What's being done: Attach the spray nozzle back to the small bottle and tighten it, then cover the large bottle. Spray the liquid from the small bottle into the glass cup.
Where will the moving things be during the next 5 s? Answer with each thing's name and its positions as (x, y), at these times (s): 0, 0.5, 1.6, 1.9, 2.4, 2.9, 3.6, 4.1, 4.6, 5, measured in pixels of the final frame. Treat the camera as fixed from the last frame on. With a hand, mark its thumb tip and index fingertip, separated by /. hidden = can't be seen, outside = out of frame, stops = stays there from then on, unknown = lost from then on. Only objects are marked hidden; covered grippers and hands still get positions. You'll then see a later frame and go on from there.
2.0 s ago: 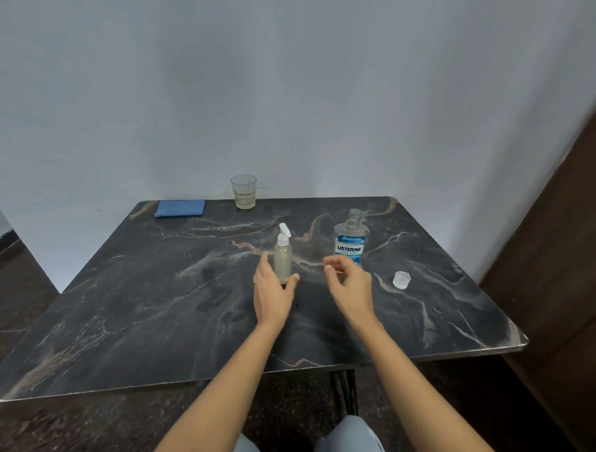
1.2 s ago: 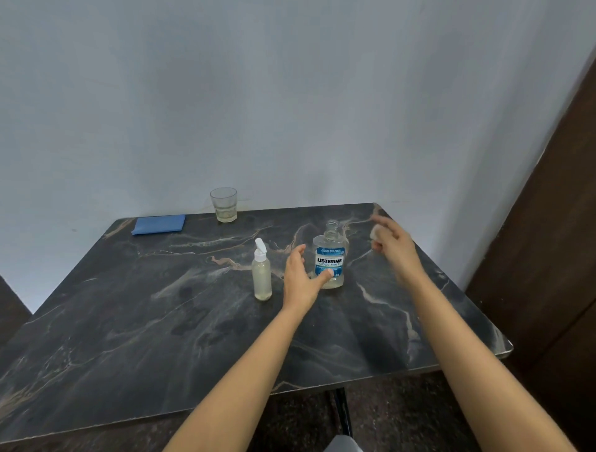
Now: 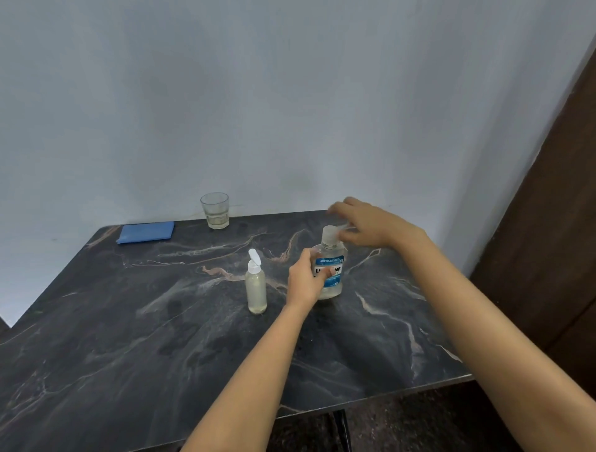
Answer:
translucent white bottle cap: (331, 235) (329, 234) (331, 236) (361, 239) (374, 237) stops
Listerine mouthwash bottle: (329, 268) (329, 268) (328, 269) (356, 271) (364, 270) stops
clear glass cup: (216, 211) (216, 211) (216, 211) (216, 211) (216, 211) (216, 211) (216, 211) (214, 210) (204, 239) (201, 278)
left hand: (331, 268)/(320, 255) (329, 269)/(318, 255) (316, 299)/(304, 285) (290, 309)/(284, 298) (239, 306)/(235, 297) (221, 261)/(210, 254) (236, 217)/(205, 211) (229, 213)/(206, 211) (222, 247)/(195, 233) (222, 284)/(192, 267)
right hand: (337, 230)/(329, 220) (320, 234)/(339, 234) (334, 281)/(332, 268) (362, 282)/(360, 268) (354, 302)/(355, 285) (278, 257)/(275, 253) (265, 246)/(266, 244) (265, 246)/(265, 242) (279, 252)/(273, 244) (268, 294)/(257, 268)

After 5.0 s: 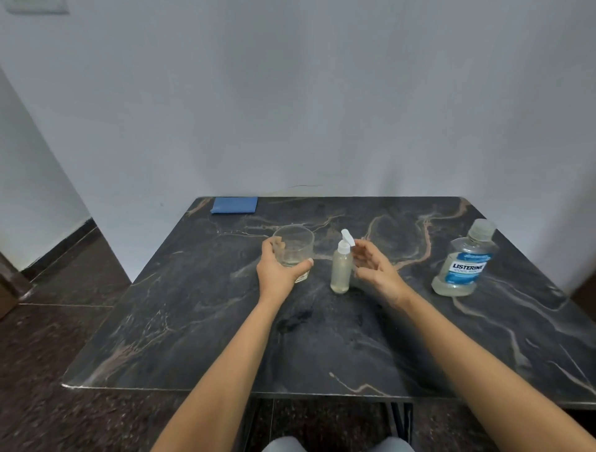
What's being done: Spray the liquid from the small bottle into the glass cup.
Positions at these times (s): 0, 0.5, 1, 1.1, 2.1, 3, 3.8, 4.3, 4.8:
small spray bottle with white nozzle: (342, 267) (345, 266) (346, 255) (344, 250) (331, 258) (329, 256) (353, 244) (355, 245) (338, 190)
clear glass cup: (294, 252) (291, 259) (293, 259) (293, 259) (289, 263) (290, 263) (293, 259) (292, 255) (292, 191)
left hand: (311, 260)/(283, 241) (309, 270)/(281, 250) (314, 264)/(277, 232) (313, 262)/(281, 232) (309, 261)/(284, 234) (309, 262)/(283, 234) (312, 274)/(283, 247) (308, 266)/(284, 243) (304, 201)/(283, 186)
right hand: (355, 276)/(344, 249) (336, 268)/(344, 250) (331, 249)/(343, 231) (328, 248)/(333, 216) (313, 254)/(300, 228) (310, 255)/(303, 230) (337, 236)/(358, 219) (347, 259)/(358, 242) (332, 202)/(340, 190)

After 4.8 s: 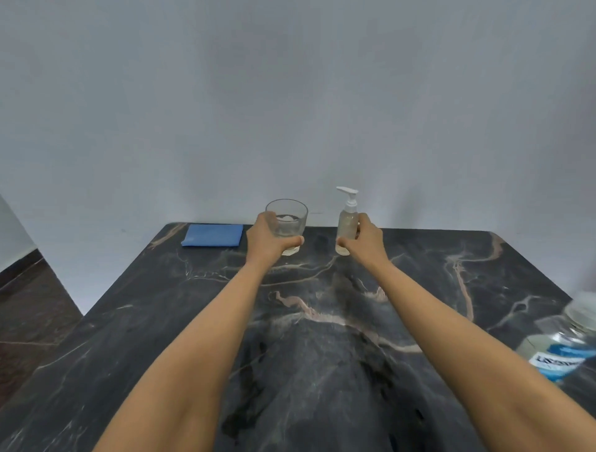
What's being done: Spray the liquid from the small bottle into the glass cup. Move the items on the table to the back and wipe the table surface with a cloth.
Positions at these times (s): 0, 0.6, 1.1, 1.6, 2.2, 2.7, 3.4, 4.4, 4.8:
translucent white bottle cap: (582, 311) (582, 311) (582, 311) (582, 311) (582, 311) (554, 288) (419, 188) (408, 184) (408, 184)
Listerine mouthwash bottle: (556, 356) (556, 356) (556, 356) (556, 356) (556, 356) (529, 338) (409, 221) (401, 215) (401, 215)
small spray bottle with white nozzle: (347, 225) (330, 216) stops
left hand: (303, 238)/(275, 217) (298, 226)/(275, 210) (299, 228)/(263, 217) (342, 319)/(310, 289) (398, 391)/(366, 354) (368, 345)/(344, 316) (334, 265)/(322, 254) (258, 269)/(248, 260) (214, 286)/(212, 288)
right hand: (339, 240)/(350, 223) (324, 229)/(334, 218) (327, 239)/(341, 228) (376, 316)/(388, 301) (511, 388)/outside (485, 343)/(549, 336) (387, 227)/(422, 221) (339, 252)/(351, 236) (244, 253)/(242, 241)

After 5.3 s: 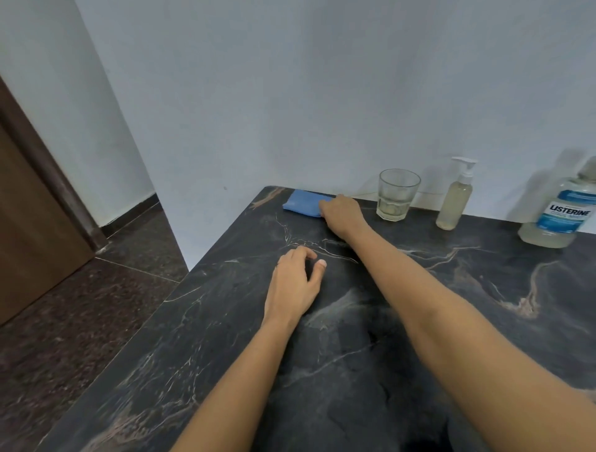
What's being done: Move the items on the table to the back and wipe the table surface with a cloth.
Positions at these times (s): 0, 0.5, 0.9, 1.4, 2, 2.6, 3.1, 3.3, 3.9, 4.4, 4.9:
folded blue cloth: (309, 203) (420, 246) outside outside outside outside outside outside outside (497, 430) outside
left hand: (320, 259)/(315, 258) (329, 269)/(324, 269) (416, 405)/(397, 380) outside/(354, 426) outside/(324, 427) outside/(379, 450) outside/(370, 448) outside/(351, 419) (357, 446)/(338, 414) (356, 445)/(337, 413) (335, 432)/(333, 414)
right hand: (327, 208)/(328, 208) (453, 231)/(452, 240) outside outside outside outside outside outside/(540, 436) outside/(468, 400) (471, 428)/(442, 374) outside/(380, 424)

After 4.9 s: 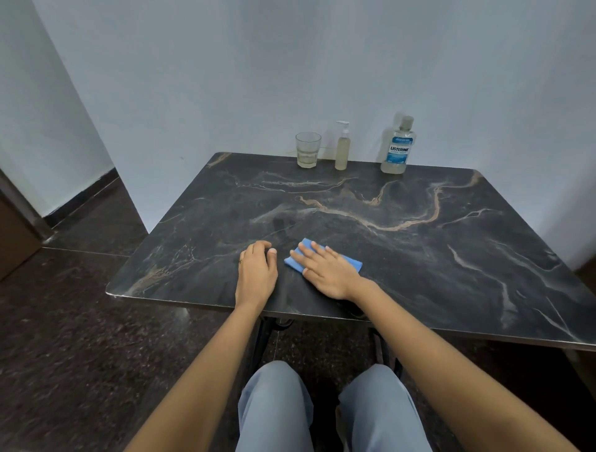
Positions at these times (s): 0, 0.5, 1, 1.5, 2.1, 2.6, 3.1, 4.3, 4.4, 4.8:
folded blue cloth: (319, 259) (318, 291) (320, 234) (274, 245) (338, 246) (273, 224) (292, 269) (275, 281) (280, 253) (221, 251)
left hand: (270, 249)/(270, 248) (243, 248)/(243, 246) (237, 247)/(239, 244) (232, 245)/(234, 242) (233, 245)/(235, 241) (228, 247)/(226, 244) (230, 242)/(220, 231) (181, 253)/(174, 240) (181, 252)/(174, 239) (175, 252)/(173, 240)
right hand: (304, 268)/(293, 248) (302, 299)/(285, 279) (307, 237)/(304, 222) (262, 248)/(255, 231) (319, 249)/(320, 231) (262, 228)/(259, 212) (278, 281)/(268, 257) (269, 284)/(251, 267) (273, 259)/(260, 242) (209, 260)/(199, 243)

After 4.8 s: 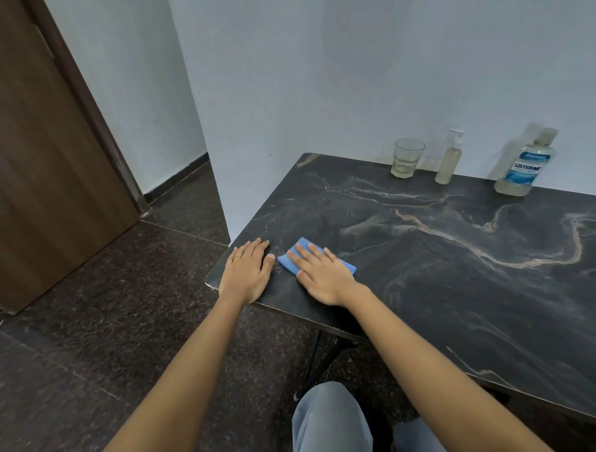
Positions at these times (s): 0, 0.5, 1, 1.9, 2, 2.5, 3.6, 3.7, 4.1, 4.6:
folded blue cloth: (313, 260) (372, 239) (322, 249) (296, 238) (319, 246) (328, 207) (274, 271) (270, 285) (262, 249) (266, 251)
left hand: (269, 253)/(266, 240) (278, 242)/(273, 234) (274, 240)/(273, 231) (262, 236)/(259, 246) (261, 235)/(259, 246) (265, 236)/(257, 238) (230, 251)/(229, 246) (227, 243)/(227, 237) (219, 239)/(226, 240) (223, 238)/(227, 231)
right hand: (300, 268)/(292, 248) (361, 237)/(353, 221) (315, 255)/(303, 237) (289, 246)/(278, 230) (314, 249)/(301, 232) (316, 212)/(313, 198) (263, 281)/(253, 259) (261, 296)/(245, 275) (255, 250)/(243, 237) (253, 259)/(242, 242)

